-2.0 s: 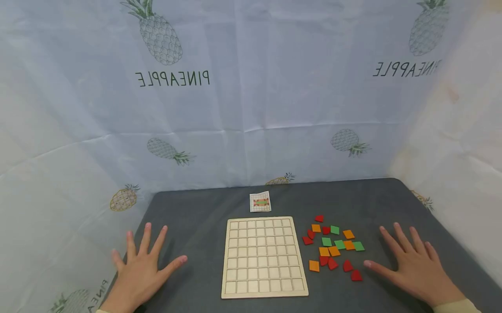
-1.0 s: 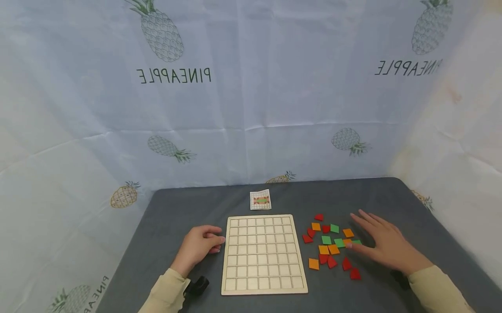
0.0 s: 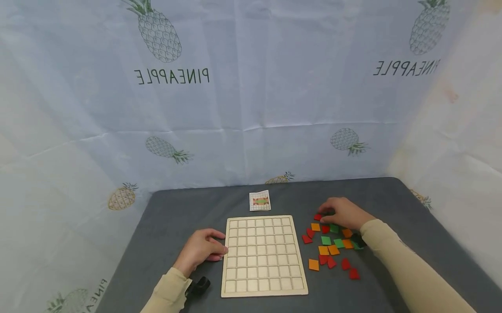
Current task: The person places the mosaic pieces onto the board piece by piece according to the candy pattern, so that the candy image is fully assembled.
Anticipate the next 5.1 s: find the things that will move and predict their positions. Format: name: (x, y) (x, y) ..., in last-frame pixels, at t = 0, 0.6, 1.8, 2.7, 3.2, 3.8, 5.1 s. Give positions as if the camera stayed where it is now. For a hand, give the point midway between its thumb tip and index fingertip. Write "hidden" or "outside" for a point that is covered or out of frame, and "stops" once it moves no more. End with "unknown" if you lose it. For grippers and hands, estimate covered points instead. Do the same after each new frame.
red quarter-circle mosaic piece: (318, 217) (316, 216) (290, 237) stops
orange square mosaic piece: (347, 233) (347, 233) (347, 233) (347, 233) (347, 233) (347, 233) (322, 229)
right hand: (320, 220) (318, 221) (291, 242) (291, 244) (326, 228) (353, 233) (325, 233)

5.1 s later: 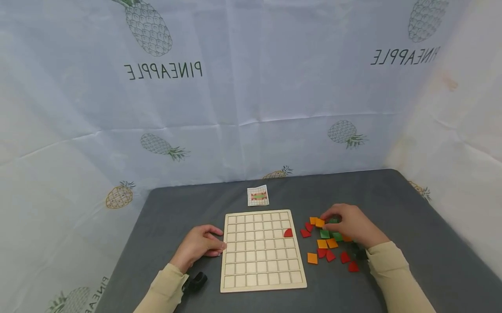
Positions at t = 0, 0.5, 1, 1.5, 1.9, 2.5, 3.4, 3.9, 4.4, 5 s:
orange square mosaic piece: (320, 223) (292, 238) (289, 241) stops
red quarter-circle mosaic piece: (345, 257) (345, 257) (345, 257) (345, 257) (345, 257) (345, 257) (345, 257) (342, 253) (309, 239) (292, 250)
right hand: (323, 228) (294, 243) (292, 246) (291, 246) (292, 246) (315, 246) (347, 266) (344, 261) (310, 247) (293, 257)

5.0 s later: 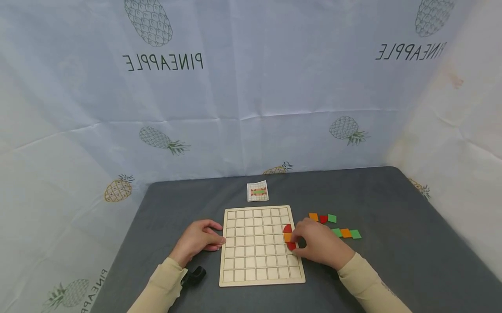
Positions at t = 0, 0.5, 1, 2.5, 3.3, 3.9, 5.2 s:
right hand: (293, 253) (292, 253) (294, 254) (327, 224) (336, 226) (345, 235) (318, 230)

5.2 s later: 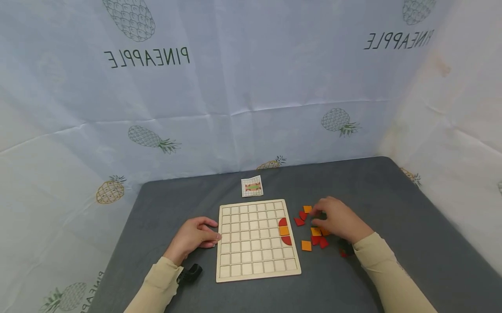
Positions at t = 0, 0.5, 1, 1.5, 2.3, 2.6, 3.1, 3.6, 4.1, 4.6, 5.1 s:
red quarter-circle mosaic piece: (300, 222) (298, 221) (296, 219) (274, 220) (271, 222) stops
green square mosaic piece: (325, 210) (325, 210) (325, 210) (325, 210) (325, 210) (325, 210) (325, 210) (326, 210) (323, 211) (287, 223) (273, 232)
right hand: (312, 223) (297, 227) (293, 225) (272, 227) (272, 229) (272, 229) (308, 217) (328, 213) (325, 216) (288, 228) (275, 237)

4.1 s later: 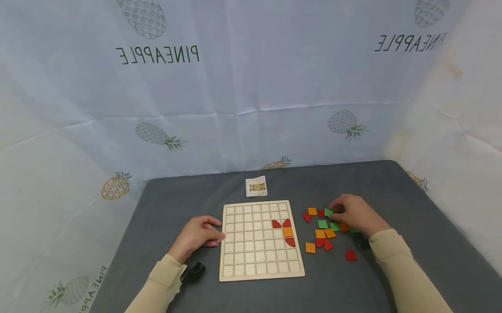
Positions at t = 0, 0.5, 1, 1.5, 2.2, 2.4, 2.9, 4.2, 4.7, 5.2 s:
green square mosaic piece: (329, 213) (291, 223) (277, 233) stops
red quarter-circle mosaic piece: (319, 243) (319, 243) (319, 243) (319, 243) (319, 243) (319, 243) (319, 243) (319, 241) (304, 236) (281, 243)
right hand: (330, 218) (293, 229) (280, 238) (279, 238) (301, 232) (316, 238) (339, 251) (318, 247) (301, 244) (279, 249)

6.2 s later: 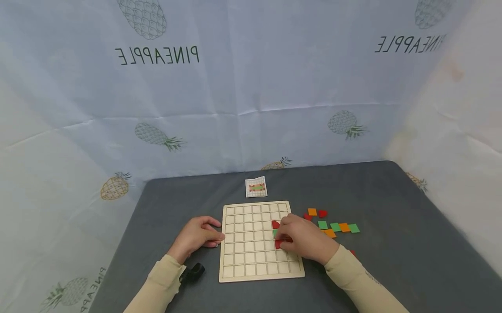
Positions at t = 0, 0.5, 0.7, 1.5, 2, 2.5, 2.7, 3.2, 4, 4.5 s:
green square mosaic piece: (354, 228) (354, 228) (354, 228) (356, 227) (305, 220) (273, 227) (269, 233) stops
right hand: (280, 247) (337, 231) (357, 229) (360, 232) (309, 224) (276, 233) (271, 237) (269, 239) (287, 230) (331, 230)

